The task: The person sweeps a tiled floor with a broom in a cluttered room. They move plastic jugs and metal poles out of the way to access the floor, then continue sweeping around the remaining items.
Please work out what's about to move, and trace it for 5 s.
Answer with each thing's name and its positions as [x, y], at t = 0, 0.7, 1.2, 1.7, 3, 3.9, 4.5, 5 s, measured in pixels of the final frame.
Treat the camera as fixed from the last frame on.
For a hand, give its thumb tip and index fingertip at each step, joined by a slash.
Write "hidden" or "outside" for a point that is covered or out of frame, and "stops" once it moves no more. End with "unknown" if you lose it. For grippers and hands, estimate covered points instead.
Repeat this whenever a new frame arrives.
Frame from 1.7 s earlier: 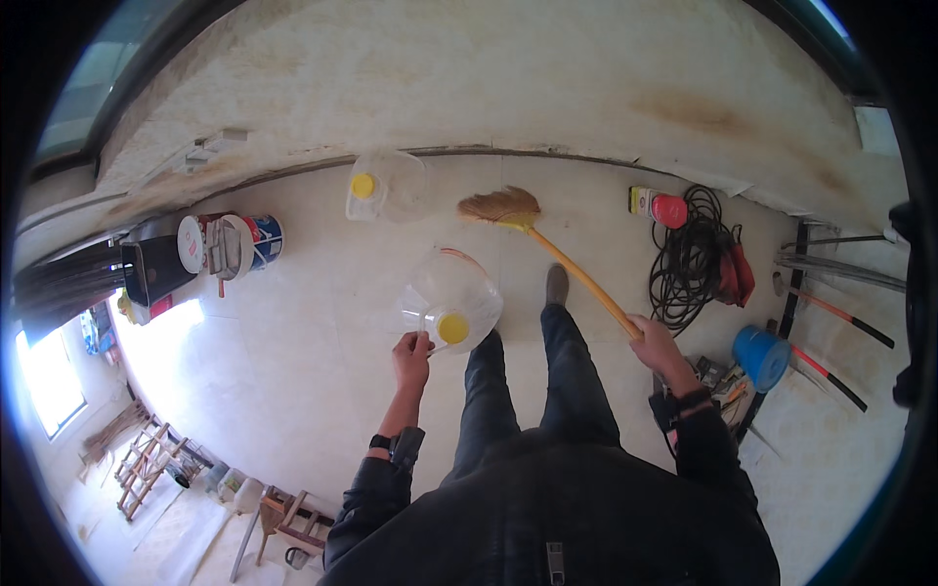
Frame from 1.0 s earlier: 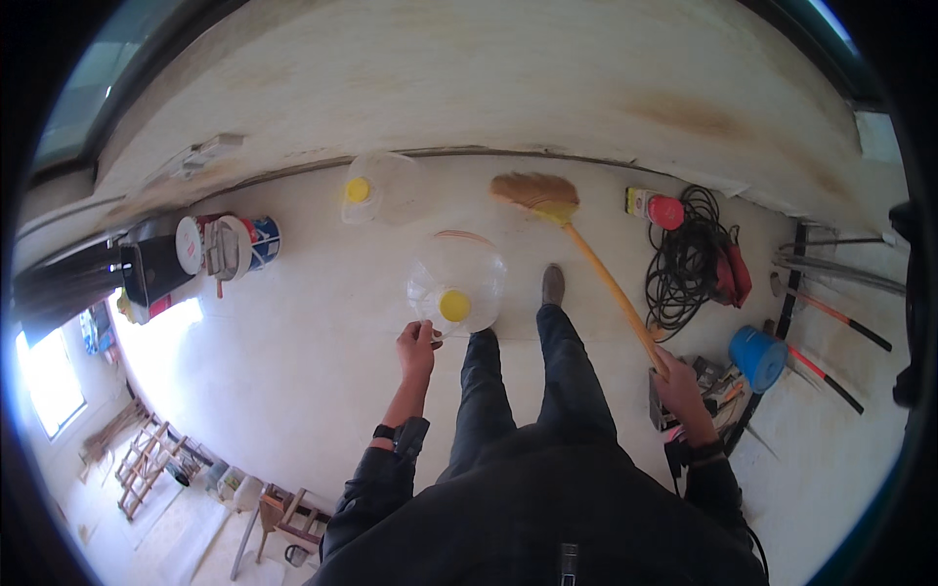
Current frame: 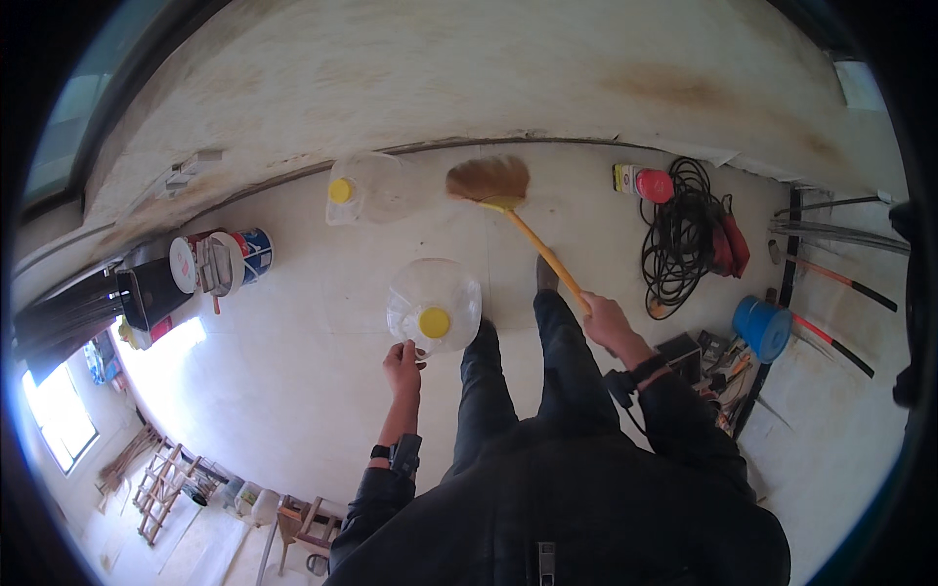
straw broom with yellow handle: [520, 224] [553, 263] [595, 262] [584, 283] [540, 262] [471, 299] [528, 348] [616, 369]
clear plastic jug with yellow cap: [434, 305] [443, 275] [486, 212] [577, 178] [599, 171] stops
clear plastic jug with yellow cap: [368, 189] [368, 189] [368, 189] [368, 189] [368, 189] [338, 367] [396, 490] [367, 460]
left hand: [409, 341]/[417, 347] [407, 305]/[415, 312] [499, 215]/[500, 226] [588, 187]/[584, 195] [342, 220]/[347, 227] [331, 421]/[334, 417] [374, 515]/[377, 512] [354, 507]/[355, 508]
right hand: [588, 315]/[584, 292] [620, 358]/[617, 337] [630, 365]/[632, 343] [636, 396]/[635, 372] [607, 374]/[611, 357] [553, 393]/[550, 366] [586, 420]/[579, 400] [598, 420]/[602, 404]

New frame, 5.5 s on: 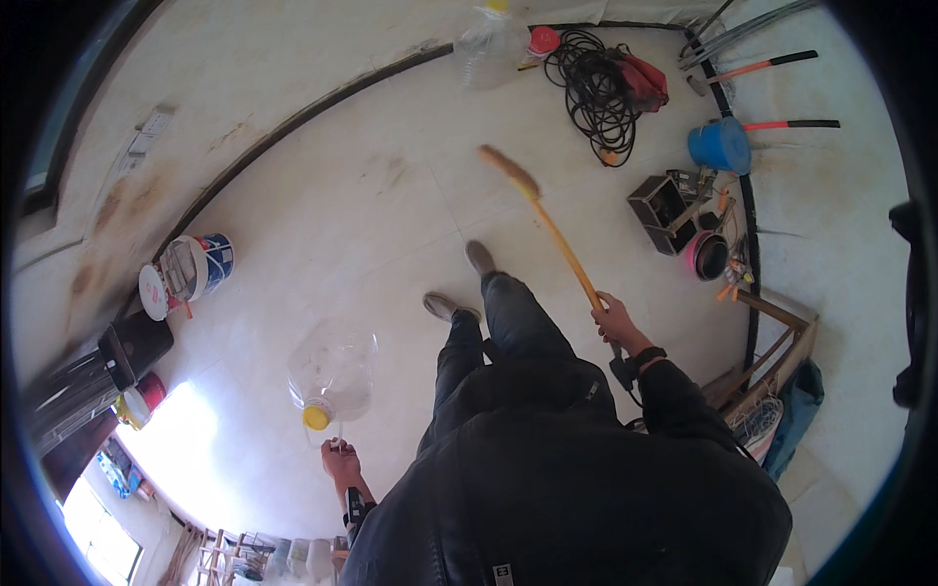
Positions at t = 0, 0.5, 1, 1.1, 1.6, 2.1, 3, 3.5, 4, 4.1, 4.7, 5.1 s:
straw broom with yellow handle: [545, 218] [469, 224] [415, 171] [386, 194] [304, 262] [321, 288] [295, 204] [327, 121] [256, 138] [251, 145] [272, 123] [220, 183]
clear plastic jug with yellow cap: [331, 375] [374, 424] [388, 429] [378, 433] [356, 421] [356, 416] [319, 405] [320, 370] [329, 387] stops
left hand: [326, 440]/[331, 441] [356, 468]/[359, 469] [376, 482]/[380, 480] [371, 480]/[375, 478] [354, 469]/[357, 466] [351, 464]/[354, 463] [319, 456]/[322, 455] [310, 429]/[314, 428] [324, 440]/[327, 439] stops
right hand: [594, 314]/[593, 295] [520, 280]/[517, 278] [449, 218]/[445, 214] [428, 236]/[425, 235] [375, 282]/[371, 267] [374, 313]/[373, 298] [358, 223]/[354, 215] [370, 167]/[372, 161] [276, 178]/[278, 174] [277, 192]/[277, 186] [279, 172]/[281, 165] [246, 225]/[249, 212]

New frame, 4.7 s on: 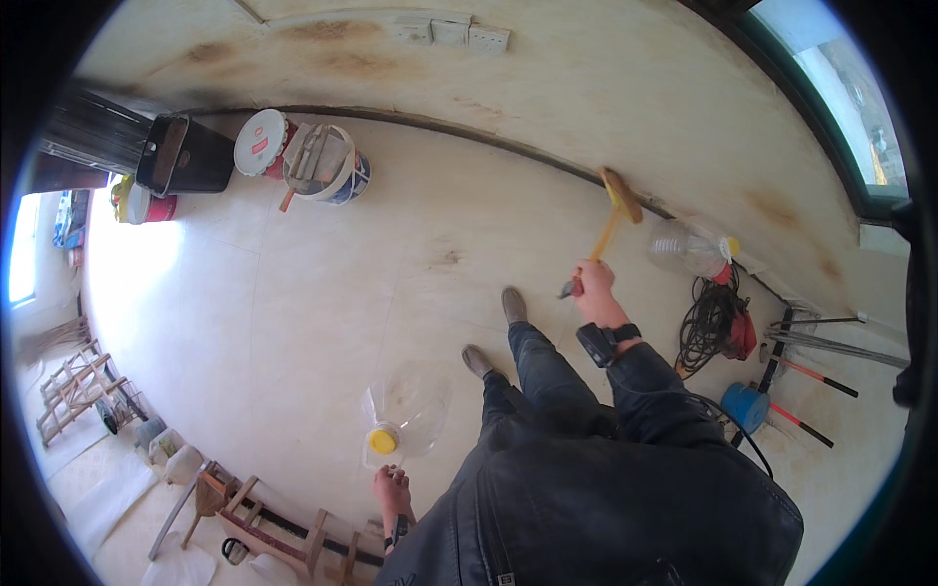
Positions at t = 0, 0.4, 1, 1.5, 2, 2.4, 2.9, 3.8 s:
straw broom with yellow handle: [611, 224] [521, 204] [487, 192] [593, 246] [567, 216] [544, 210] [533, 192] [458, 185]
clear plastic jug with yellow cap: [405, 413] [401, 412] [415, 440] [412, 422] [406, 402] [417, 398] [419, 401] [426, 410]
left hand: [385, 467]/[389, 467] [387, 472]/[392, 471] [400, 488]/[403, 486] [406, 478]/[401, 473] [399, 467]/[395, 463] [396, 455]/[400, 456] [413, 466]/[409, 463] [416, 471]/[419, 470]
right hand: [577, 264]/[584, 261] [519, 276]/[521, 260] [475, 251]/[479, 247] [591, 309]/[590, 301] [553, 259]/[554, 260] [592, 284]/[587, 277] [593, 256]/[590, 255] [529, 236]/[523, 226]

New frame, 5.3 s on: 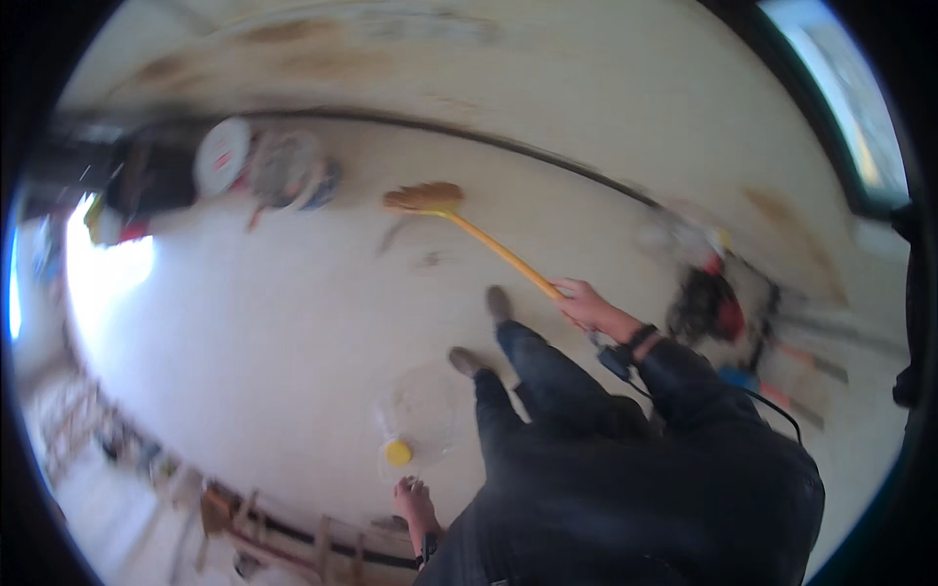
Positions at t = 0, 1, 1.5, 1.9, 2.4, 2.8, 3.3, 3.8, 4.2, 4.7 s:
straw broom with yellow handle: [476, 233] [540, 302] [609, 340] [656, 319] [675, 317] [680, 341] [692, 320] [720, 374] [743, 378] [754, 405]
clear plastic jug with yellow cap: [415, 420] [396, 403] [439, 399] [515, 312] [603, 208] [643, 195] [647, 204] [645, 220] stops
left hand: [417, 484]/[409, 478] [370, 455]/[373, 456] [396, 401]/[400, 405] [460, 325]/[462, 324] [584, 211]/[580, 212] [631, 197]/[628, 200] [625, 191]/[623, 190] [653, 195]/[645, 193] [803, 262]/[804, 252] [851, 239]/[850, 230]
right hand: [558, 305]/[549, 285] [547, 367]/[541, 358] [611, 415]/[608, 397] [649, 374]/[646, 371] [670, 403]/[669, 391] [662, 413]/[660, 410] [675, 395]/[669, 394] [703, 418]/[696, 416] [728, 422]/[722, 418] [741, 445]/[733, 441]

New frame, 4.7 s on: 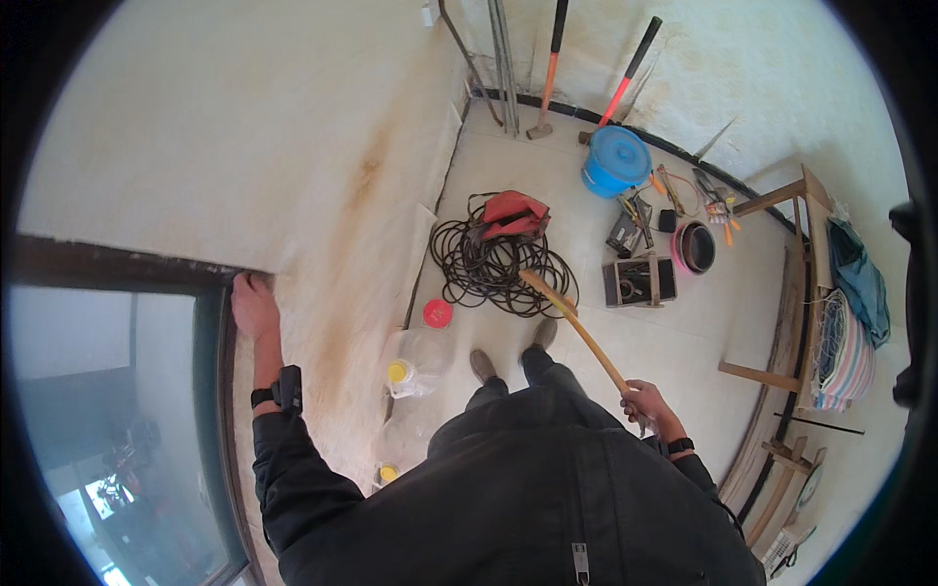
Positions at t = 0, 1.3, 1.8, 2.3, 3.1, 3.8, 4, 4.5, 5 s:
straw broom with yellow handle: [580, 330] [595, 273] [612, 257] [626, 239] [536, 203] [483, 118] [475, 103] [474, 125] [469, 133]
left hand: [253, 276]/[245, 279] [242, 276]/[229, 278] [237, 272]/[224, 273] [238, 269]/[224, 274] [236, 274]/[223, 278] [245, 280]/[231, 283] unknown
right hand: [624, 395]/[622, 386] [638, 325]/[637, 327] [659, 337]/[654, 329] [661, 334]/[662, 322] [593, 277]/[592, 264] [500, 153]/[500, 152] [482, 136]/[483, 135] [506, 156]/[504, 150] [506, 163]/[502, 157]

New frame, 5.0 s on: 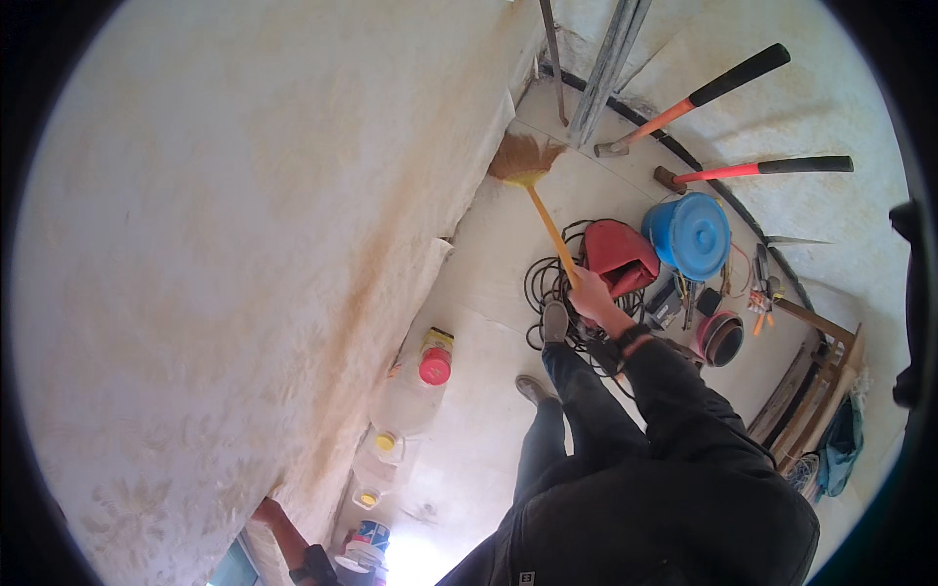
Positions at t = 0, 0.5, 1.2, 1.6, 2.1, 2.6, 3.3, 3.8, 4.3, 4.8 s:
straw broom with yellow handle: [541, 209] [550, 211] [567, 225] [561, 221] [518, 296] [511, 315] [504, 367] [475, 375] [498, 377] [532, 299]
right hand: [578, 290]/[575, 269] [575, 296]/[574, 278] [604, 299]/[600, 285] [598, 310]/[598, 288] [580, 359]/[574, 337] [551, 387]/[551, 364] [578, 429]/[573, 405] [552, 413]/[541, 392] [593, 413]/[579, 395] [581, 358]/[578, 342]

